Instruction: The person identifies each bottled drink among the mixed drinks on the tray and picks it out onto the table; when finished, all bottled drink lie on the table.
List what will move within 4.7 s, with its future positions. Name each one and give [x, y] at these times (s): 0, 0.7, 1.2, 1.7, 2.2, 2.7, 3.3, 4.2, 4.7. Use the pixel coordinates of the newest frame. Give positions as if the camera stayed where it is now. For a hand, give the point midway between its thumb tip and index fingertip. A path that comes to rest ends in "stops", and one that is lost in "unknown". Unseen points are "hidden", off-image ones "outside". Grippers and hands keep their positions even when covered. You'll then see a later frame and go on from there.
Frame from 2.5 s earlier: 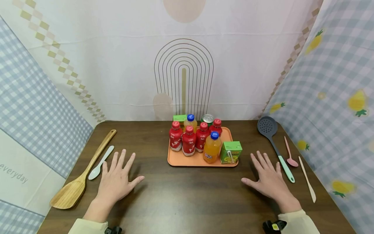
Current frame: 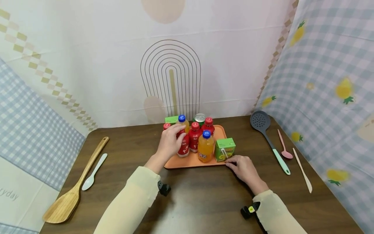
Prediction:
red drink bottle: [183, 144] [166, 151] [147, 165] [150, 170] stops
left hand: [187, 130] [166, 137] [147, 151] [150, 157] [150, 158] [150, 160] [150, 161] [152, 158] [157, 137]

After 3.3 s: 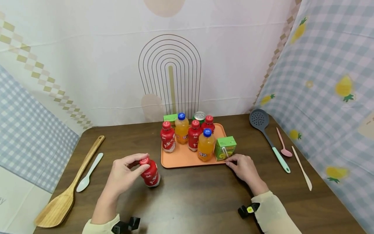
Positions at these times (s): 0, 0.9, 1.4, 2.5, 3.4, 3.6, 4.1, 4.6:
left hand: [150, 161] [152, 158] [158, 136] [170, 124] [170, 126] [170, 126] [167, 125] [168, 129]

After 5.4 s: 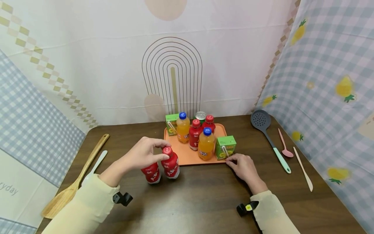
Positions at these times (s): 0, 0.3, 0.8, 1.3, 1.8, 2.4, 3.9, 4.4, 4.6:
orange tray: [196, 146] [196, 146] [196, 146] [196, 146] [196, 146] [195, 147] [177, 146] [173, 145] [173, 145]
left hand: [172, 152] [171, 155] [169, 158] [157, 146] [157, 151] [163, 160] [147, 167] stops
right hand: [227, 161] [227, 161] [227, 161] [227, 161] [227, 162] [227, 162] [208, 161] [204, 160] [204, 160]

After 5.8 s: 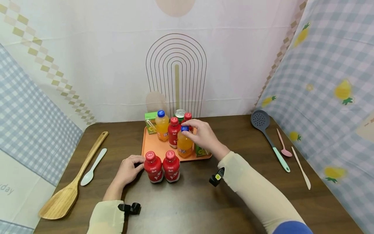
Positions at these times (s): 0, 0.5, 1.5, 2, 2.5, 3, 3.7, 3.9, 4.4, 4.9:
orange soda bottle with blue cap: [185, 142] [185, 142] [190, 144] [196, 161] [192, 165] stops
right hand: [184, 129] [182, 130] [190, 133] [196, 149] [192, 154] stops

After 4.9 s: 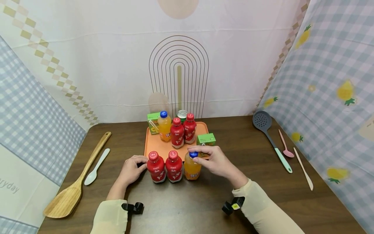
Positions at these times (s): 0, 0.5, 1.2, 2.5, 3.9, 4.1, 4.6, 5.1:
red drink bottle: [190, 129] [190, 129] [190, 129] [193, 130] [240, 137] [240, 145] [221, 171] [205, 186]
right hand: [193, 155] [197, 142] [194, 118] [197, 118] [250, 125] [249, 133] [227, 157] [207, 173]

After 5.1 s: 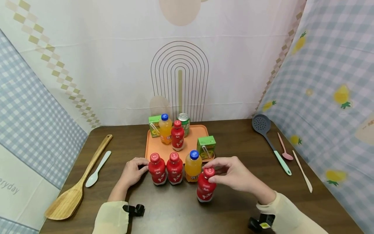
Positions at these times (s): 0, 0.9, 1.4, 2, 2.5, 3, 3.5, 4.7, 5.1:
red drink bottle: [206, 185] [165, 188] [166, 186] stops
right hand: [208, 173] [164, 177] [163, 176] [163, 174] [163, 174] [163, 174] [163, 174] [175, 164] [190, 145]

